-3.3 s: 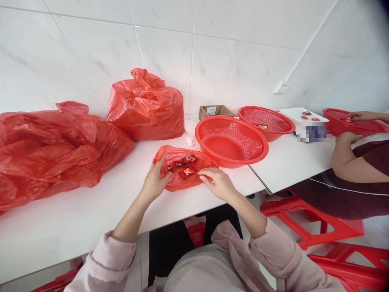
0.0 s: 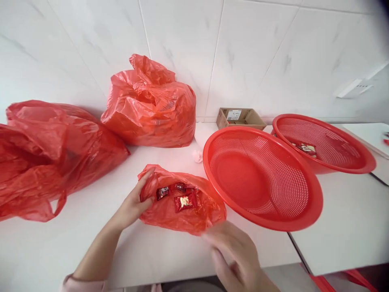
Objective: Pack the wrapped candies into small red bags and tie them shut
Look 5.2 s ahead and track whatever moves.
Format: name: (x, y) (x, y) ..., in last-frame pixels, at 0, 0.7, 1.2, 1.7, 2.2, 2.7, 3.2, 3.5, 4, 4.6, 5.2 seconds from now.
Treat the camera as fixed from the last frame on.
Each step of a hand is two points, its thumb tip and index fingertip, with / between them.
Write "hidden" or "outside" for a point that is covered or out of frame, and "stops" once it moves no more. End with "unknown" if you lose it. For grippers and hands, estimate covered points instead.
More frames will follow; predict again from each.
small red plastic bag: (181, 203) (167, 203) (166, 202) (167, 208) (168, 205) (169, 207) (168, 206) (169, 205) (171, 206) (173, 206) (175, 206)
small red and silver candy: hidden (187, 197) hidden hidden hidden (195, 206) (196, 202) (197, 200) (199, 196) stops
left hand: (156, 193)/(154, 170) (153, 194)/(157, 168) (143, 197)/(155, 170) (144, 207)/(150, 168) (146, 212)/(154, 171) (149, 207)/(155, 171) (149, 209)/(155, 171) (150, 207)/(156, 171) (149, 205)/(151, 169) (151, 203)/(150, 169) (150, 207)/(150, 169)
right hand: (214, 244)/(202, 234) (193, 184)/(190, 174) (258, 224)/(253, 197) (188, 214)/(190, 218) (187, 208)/(183, 199) (199, 202)/(197, 207) (193, 203)/(190, 200) (182, 219)/(183, 204) outside outside outside

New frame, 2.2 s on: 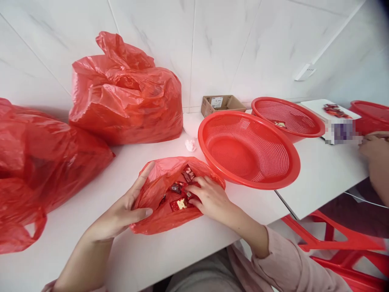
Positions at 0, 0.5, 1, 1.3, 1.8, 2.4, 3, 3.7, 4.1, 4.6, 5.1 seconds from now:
small red plastic bag: (173, 196) (176, 196) (175, 196) (174, 195) (178, 195) stops
small red and silver candy: hidden (199, 191) (200, 187) (200, 185) (201, 182) stops
left hand: (155, 205)/(151, 165) (156, 200)/(152, 165) (157, 202)/(152, 165) (158, 199)/(153, 165) (157, 197)/(147, 165) (158, 196)/(146, 164) (158, 199)/(146, 164) stops
right hand: (192, 195)/(186, 188) (204, 185)/(202, 191) (198, 187)/(195, 186) (189, 207)/(187, 193) (360, 158)/(363, 154) (374, 180)/(344, 167) (371, 180)/(351, 172) (362, 177)/(350, 170) (363, 177)/(349, 170) (365, 176)/(346, 170) (335, 170)/(331, 167)

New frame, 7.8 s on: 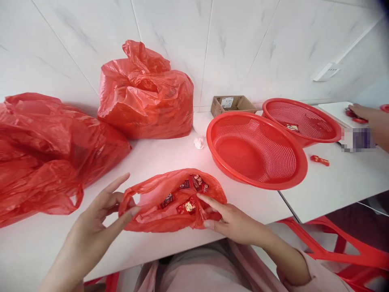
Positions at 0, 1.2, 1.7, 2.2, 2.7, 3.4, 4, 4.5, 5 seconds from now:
small red plastic bag: (176, 201) (179, 206) (176, 195) (175, 194) (172, 189) (171, 225) (176, 204) (185, 210) (190, 194)
left hand: (137, 203)/(127, 175) (65, 202)/(87, 140) (153, 155)/(166, 124) (183, 134)/(182, 162) (181, 162)/(183, 168) (162, 184)/(180, 171) (138, 174)/(159, 181) (185, 179)/(184, 194) (188, 199)/(188, 196)
right hand: (205, 225)/(197, 195) (284, 106)/(267, 127) unknown

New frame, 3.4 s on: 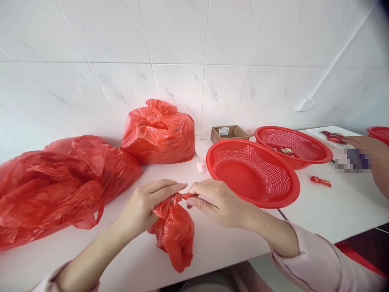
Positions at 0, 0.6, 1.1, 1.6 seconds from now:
small red plastic bag: (176, 230) (180, 216) (187, 223) (192, 210)
left hand: (170, 197)/(183, 186) (152, 190)/(167, 197) (188, 195)/(187, 210) (190, 213)/(190, 211)
right hand: (191, 200)/(193, 206) (203, 195)/(202, 198) (186, 187)/(181, 174) (201, 213)/(198, 205)

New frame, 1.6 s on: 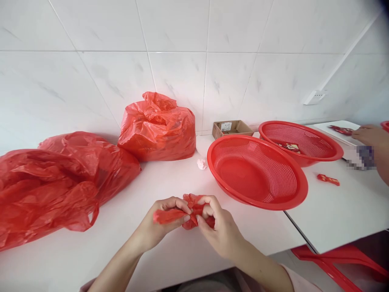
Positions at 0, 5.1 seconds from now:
red plastic colander basket: (300, 143) (292, 173)
left hand: (189, 217)/(189, 214) (197, 181)/(198, 181)
right hand: (201, 215)/(198, 207) (305, 202)/(310, 198)

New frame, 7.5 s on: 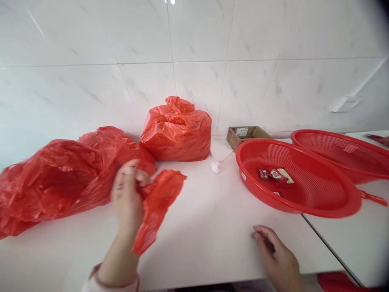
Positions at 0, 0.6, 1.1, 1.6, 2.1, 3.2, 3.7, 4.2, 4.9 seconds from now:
small red plastic bag: (157, 204) (197, 184) (203, 184) (197, 205) (193, 210) (207, 208) (210, 224) (224, 224) (219, 214)
dark red wrapped candy: (276, 174) (276, 174) (276, 174) (276, 174) (276, 174) (276, 174) (276, 174) (280, 176) (232, 203)
left hand: (127, 170)/(133, 166) (165, 168)/(165, 170) (195, 189)/(199, 184) (194, 201)/(196, 202) unknown
right hand: (258, 237)/(256, 233) (236, 183)/(235, 187) (220, 198)/(215, 198) (210, 202)/(205, 207) (208, 214)/(201, 214) (232, 229)/(223, 209) (251, 227)/(235, 219) (277, 174)/(278, 175) (243, 204)/(229, 198)

